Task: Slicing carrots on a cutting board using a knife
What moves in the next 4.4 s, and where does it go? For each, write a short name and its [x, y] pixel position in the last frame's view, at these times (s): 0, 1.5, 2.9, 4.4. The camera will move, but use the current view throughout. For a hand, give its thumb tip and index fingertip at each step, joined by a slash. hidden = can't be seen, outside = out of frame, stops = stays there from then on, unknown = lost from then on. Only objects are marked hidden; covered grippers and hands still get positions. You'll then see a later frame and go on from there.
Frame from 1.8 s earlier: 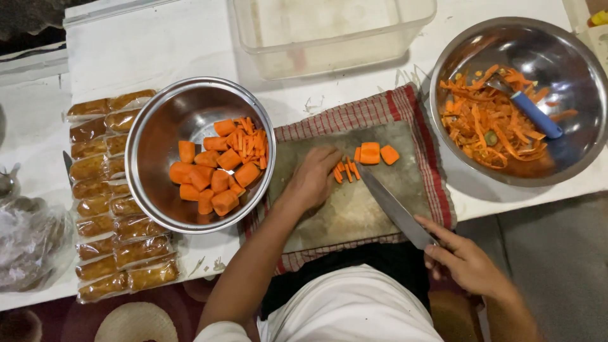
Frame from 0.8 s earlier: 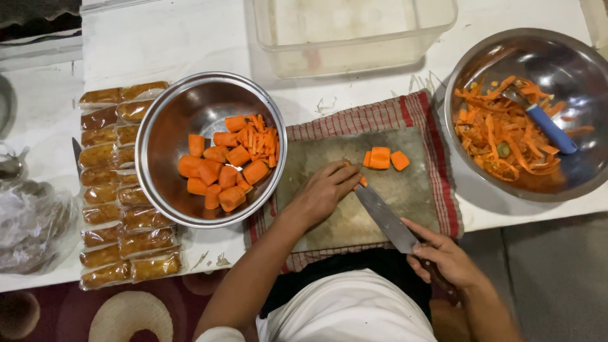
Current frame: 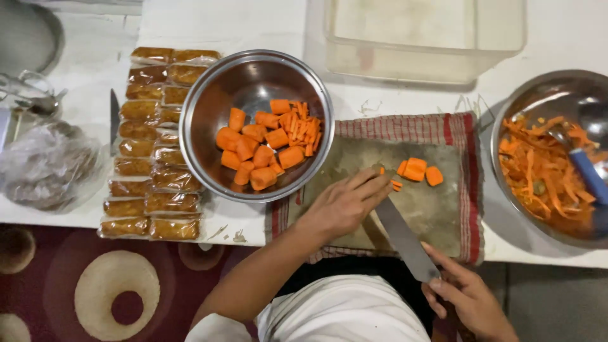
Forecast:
large kitchen knife: [411, 249] [444, 229] [418, 199] [418, 217]
bunch of carrot sticks: [389, 181] [391, 182] [297, 134] hidden
carrot piece: [415, 169] [415, 169] hidden [375, 192]
left hand: [363, 196]/[390, 185] [381, 184]/[388, 175] [302, 130]/[306, 120] [376, 207]/[376, 182]
right hand: [431, 279]/[424, 241] [464, 270]/[459, 233] [439, 242]/[437, 204] [431, 256]/[432, 221]

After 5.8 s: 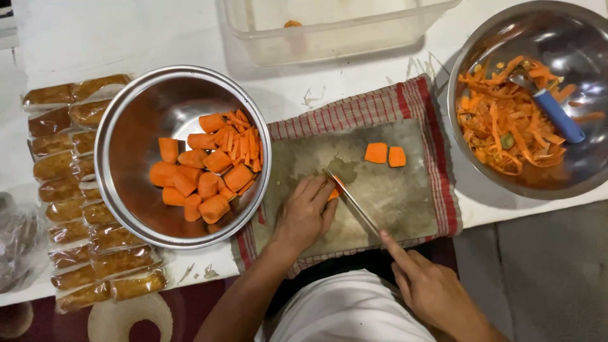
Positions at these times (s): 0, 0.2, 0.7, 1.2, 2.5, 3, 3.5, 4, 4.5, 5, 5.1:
large kitchen knife: [363, 213] [361, 211] [355, 202] [357, 210] [356, 208] [355, 209] [347, 197] [353, 209] [353, 211] [346, 199] [350, 199]
right hand: [395, 272]/[385, 232] [392, 269]/[381, 228] [385, 255]/[375, 215] [388, 266]/[377, 229] [387, 264]/[377, 224] [390, 266]/[376, 226] [381, 250]/[366, 209] [387, 263]/[375, 225] [387, 269]/[374, 229] [378, 248]/[366, 209] [381, 247]/[371, 207]

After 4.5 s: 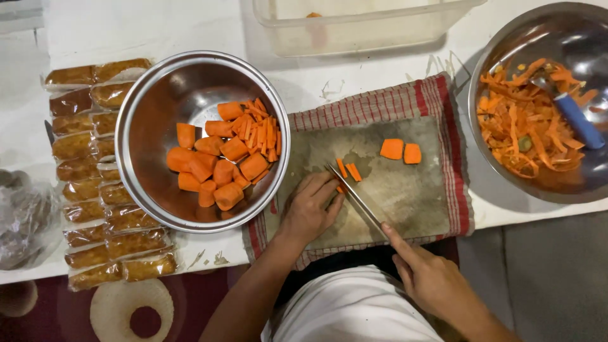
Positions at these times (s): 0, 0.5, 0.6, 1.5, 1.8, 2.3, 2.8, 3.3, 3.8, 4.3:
large kitchen knife: [364, 206] [357, 193] [361, 194] [359, 204] [353, 197] [396, 194] [404, 209] [400, 213] [390, 215] [386, 213]
carrot piece: [347, 175] [345, 176] [346, 179] [345, 174] [345, 173] [348, 179] [354, 183] [342, 186] [353, 199] [353, 193]
left hand: [342, 191]/[341, 182] [341, 192]/[339, 182] [342, 192]/[338, 182] [340, 190]/[337, 185] [339, 188]/[338, 184] [339, 193]/[336, 181] [337, 193]/[363, 163] [337, 195]/[336, 176] [343, 202]/[356, 181] [340, 200]/[348, 183]
right hand: [396, 264]/[384, 224] [387, 243]/[377, 204] [390, 243]/[382, 203] [392, 259]/[381, 218] [385, 244]/[373, 204] [413, 243]/[412, 203] [421, 257]/[421, 214] [416, 260]/[415, 217] [407, 261]/[406, 218] [405, 262]/[403, 218]

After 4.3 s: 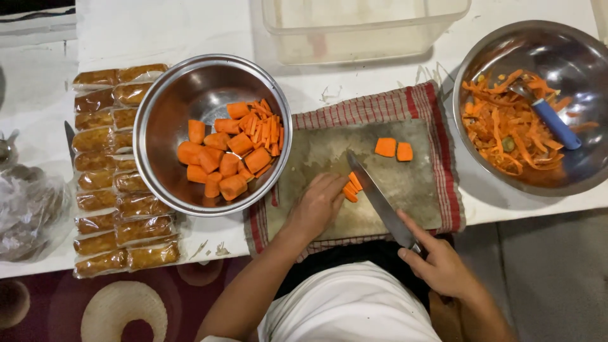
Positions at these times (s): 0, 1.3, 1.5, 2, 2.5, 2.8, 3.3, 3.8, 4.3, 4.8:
large kitchen knife: [383, 207] [372, 221] [370, 221] [342, 203] [373, 171] [398, 166] [464, 179] [440, 187] [395, 195] [376, 193]
carrot piece: [351, 187] [351, 182] [350, 180] [301, 148] [257, 130] hidden hidden hidden hidden hidden
carrot piece: [386, 147] [386, 147] [386, 147] [386, 147] [386, 147] [386, 147] [387, 146] [373, 159] [358, 172] [357, 176]
left hand: [340, 194]/[348, 178] [349, 188]/[348, 173] [348, 188]/[346, 170] [293, 160]/[286, 142] [243, 132]/[248, 114] [266, 137]/[265, 130] [385, 159]/[392, 140] [378, 165]/[381, 162] [358, 185]/[359, 174] [361, 181]/[361, 174]
right hand: [402, 253]/[399, 212] [387, 257]/[383, 216] [386, 256]/[382, 214] [367, 246]/[359, 195] [393, 223]/[393, 171] [415, 222]/[422, 170] [464, 242]/[486, 196] [444, 242]/[455, 196] [406, 240]/[408, 198] [399, 249]/[396, 209]

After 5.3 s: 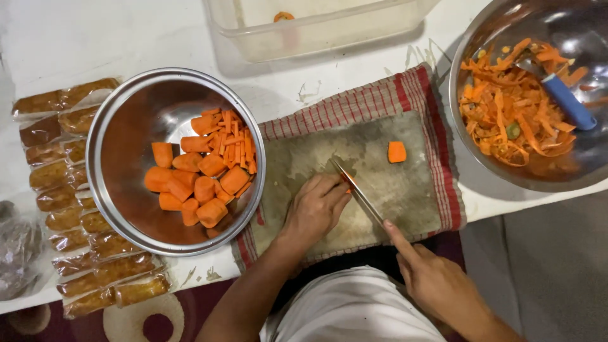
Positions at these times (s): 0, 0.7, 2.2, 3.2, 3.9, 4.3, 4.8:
large kitchen knife: [369, 205] [372, 192] [367, 196] [356, 197] [362, 196] [353, 200] [338, 179]
left hand: [350, 191]/[350, 185] [347, 197]/[346, 192] [346, 196]/[344, 190] [346, 190]/[344, 189] [341, 195]/[339, 197] [341, 193]/[341, 190] [341, 193]/[340, 192]
right hand: [400, 264]/[388, 221] [394, 241]/[386, 197] [393, 247]/[380, 200] [389, 252]/[373, 207] [388, 247]/[376, 199] [384, 254]/[371, 208] [373, 238]/[354, 194]

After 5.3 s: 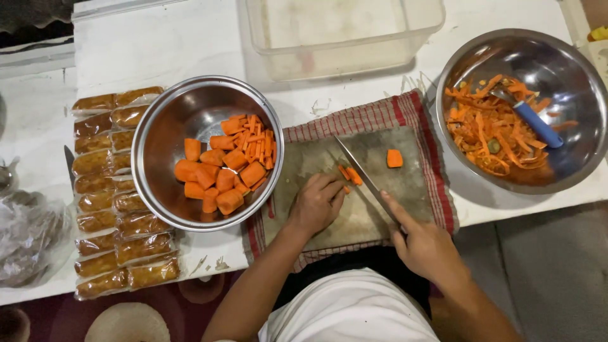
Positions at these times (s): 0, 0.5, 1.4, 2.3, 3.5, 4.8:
large kitchen knife: [370, 184] [399, 193] [385, 195] [370, 201] [387, 193] [372, 199]
carrot piece: [350, 177] [355, 180] [357, 184] [349, 191] [345, 186] [345, 186]
left hand: [345, 188]/[345, 184] [350, 187]/[358, 172] [360, 190]/[359, 181] [352, 202]/[347, 185] [338, 174]/[336, 162] [349, 193]/[344, 180]
right hand: [396, 233]/[384, 195] [413, 241]/[414, 197] [401, 241]/[399, 199] [393, 250]/[387, 208] [407, 241]/[407, 205] [399, 246]/[399, 210]

